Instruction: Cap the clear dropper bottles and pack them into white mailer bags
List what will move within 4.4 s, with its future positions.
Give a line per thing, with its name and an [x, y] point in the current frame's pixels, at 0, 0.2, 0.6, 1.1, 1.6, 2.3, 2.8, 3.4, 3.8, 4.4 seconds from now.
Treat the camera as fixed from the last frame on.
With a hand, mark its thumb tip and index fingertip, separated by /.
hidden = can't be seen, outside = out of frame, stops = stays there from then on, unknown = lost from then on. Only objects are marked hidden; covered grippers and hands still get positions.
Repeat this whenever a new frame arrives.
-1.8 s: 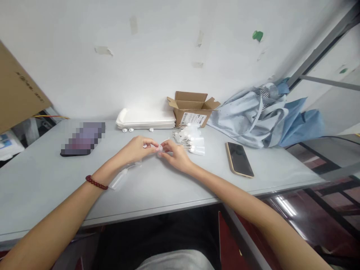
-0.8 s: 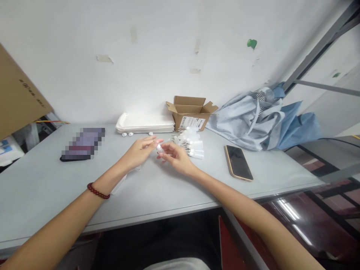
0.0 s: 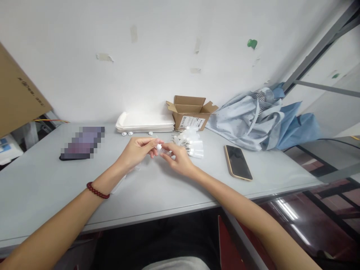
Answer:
left hand: [161, 140]/[163, 145] [160, 138]/[161, 143] [160, 141]/[161, 146] [162, 147]/[162, 145] [162, 145]/[160, 154] [161, 144]/[160, 147] [162, 147]/[162, 147] [162, 148]/[164, 148] [163, 147]/[158, 159] [163, 146]/[160, 154]
right hand: [162, 155]/[158, 149] [163, 153]/[159, 148] [162, 152]/[162, 147] [165, 147]/[169, 145] [165, 146]/[169, 144] [166, 145]/[168, 145] [165, 147]/[167, 145] [166, 146]/[168, 146] [165, 147]/[167, 146] [165, 147]/[162, 148]

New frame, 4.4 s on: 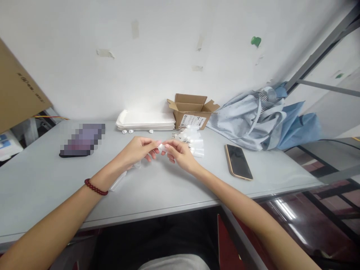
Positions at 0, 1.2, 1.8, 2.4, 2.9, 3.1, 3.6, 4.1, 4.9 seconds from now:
clear dropper bottle: [165, 149] [167, 149] [167, 152] [178, 136] [194, 131] [194, 131] hidden hidden hidden
white needle-tip cap: [160, 147] [162, 148] [162, 151] [171, 136] [188, 130] [188, 129] hidden hidden hidden
clear dropper bottle: hidden hidden hidden [138, 159] [138, 159] [138, 159] [138, 159] [145, 156] [157, 153]
white needle-tip cap: [124, 131] [124, 131] [124, 131] [124, 131] [126, 132] [125, 132] [127, 137] [139, 138] [154, 142]
left hand: [163, 144]/[160, 152] [165, 149]/[165, 151] [164, 148]/[160, 158] [149, 137]/[150, 139] [126, 135]/[131, 132] [126, 136]/[130, 132] [127, 140]/[132, 138] [140, 141]/[142, 139] [156, 144]/[150, 142]
right hand: [165, 145]/[162, 147] [166, 142]/[166, 144] [165, 144]/[169, 145] [175, 135]/[177, 135] [194, 129]/[192, 126] [194, 129]/[192, 127] [148, 166]/[144, 155] [142, 168]/[142, 160] [159, 160]/[155, 159]

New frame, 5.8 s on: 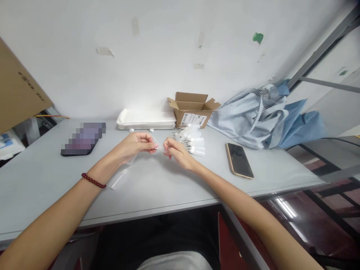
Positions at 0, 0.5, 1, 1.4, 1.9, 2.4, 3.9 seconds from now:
left hand: [159, 147]/[154, 146] [160, 140]/[158, 147] [163, 145]/[161, 152] unknown
right hand: [168, 151]/[168, 151] [170, 149]/[171, 147] [171, 147]/[171, 144] [171, 146]/[172, 144] [168, 143]/[169, 141] [166, 143]/[166, 145] [166, 142]/[166, 148]

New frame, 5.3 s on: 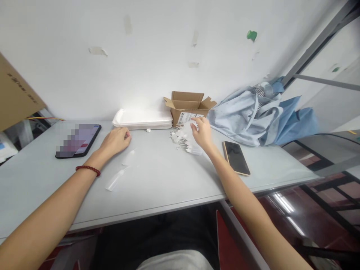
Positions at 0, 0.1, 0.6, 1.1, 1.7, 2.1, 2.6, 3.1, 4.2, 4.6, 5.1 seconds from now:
clear dropper bottle: [128, 159] [128, 159] [126, 161] [151, 144] [155, 145] [156, 142] stops
white needle-tip cap: [127, 133] [127, 134] [132, 133] [138, 133] [148, 135] [149, 137] [151, 138] [152, 139] [150, 138] [150, 138] [151, 141]
left hand: [129, 138]/[129, 137] [128, 138]/[128, 137] [138, 136]/[135, 134] [143, 135]/[140, 135] [150, 137]/[153, 135] [152, 138]/[153, 136] [152, 138]/[154, 140] [154, 138]/[153, 144] [153, 137]/[152, 146] [153, 140]/[153, 143] [155, 142]/[153, 150]
right hand: [193, 124]/[190, 119] [190, 124]/[188, 120] [129, 164]/[125, 159] [149, 152]/[147, 151] [158, 151]/[152, 151] [158, 143]/[159, 142] [160, 141]/[161, 139] [161, 139]/[162, 138] [160, 138]/[156, 137] [161, 136]/[157, 139] [160, 138]/[164, 144]

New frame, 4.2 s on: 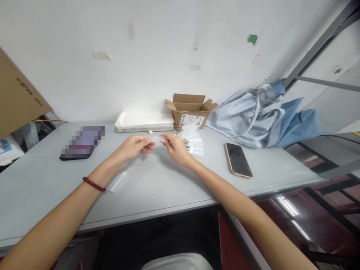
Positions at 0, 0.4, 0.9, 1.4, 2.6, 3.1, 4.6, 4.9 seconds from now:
clear dropper bottle: [159, 140] [159, 140] [159, 143] [160, 142] [170, 132] hidden hidden hidden
white needle-tip cap: [152, 140] [152, 140] [153, 143] [153, 142] [163, 133] hidden hidden hidden
clear dropper bottle: [117, 182] [117, 182] [117, 182] [117, 182] [117, 182] [117, 182] [154, 144] [157, 144]
white needle-tip cap: [150, 132] [150, 132] [150, 132] [150, 132] [150, 132] [150, 132] [149, 138] [151, 139]
left hand: [155, 139]/[154, 147] [155, 142]/[155, 145] [157, 144]/[155, 152] [156, 140]/[154, 150] [152, 145]/[150, 149] [149, 139]/[154, 134] [152, 140]/[154, 137] [153, 142]/[156, 141]
right hand: [162, 140]/[158, 139] [163, 138]/[159, 140] [162, 140]/[166, 146] [163, 137]/[166, 145] [172, 128]/[171, 131] [178, 129]/[178, 126] [158, 149]/[156, 147] [160, 145]/[160, 145]

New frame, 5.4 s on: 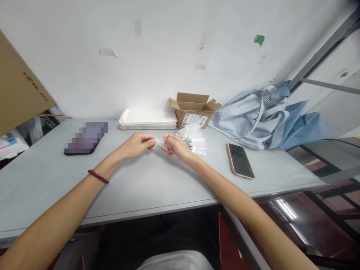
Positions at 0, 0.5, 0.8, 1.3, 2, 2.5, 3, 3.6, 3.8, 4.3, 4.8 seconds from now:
right hand: [165, 141]/[166, 141] [167, 138]/[169, 139] [167, 138]/[170, 139] [167, 138]/[170, 139] [163, 137]/[163, 137] [164, 134]/[164, 138] [165, 134]/[165, 138] [165, 133]/[168, 140] [164, 133]/[171, 141] [164, 133]/[167, 140] [165, 136]/[168, 143]

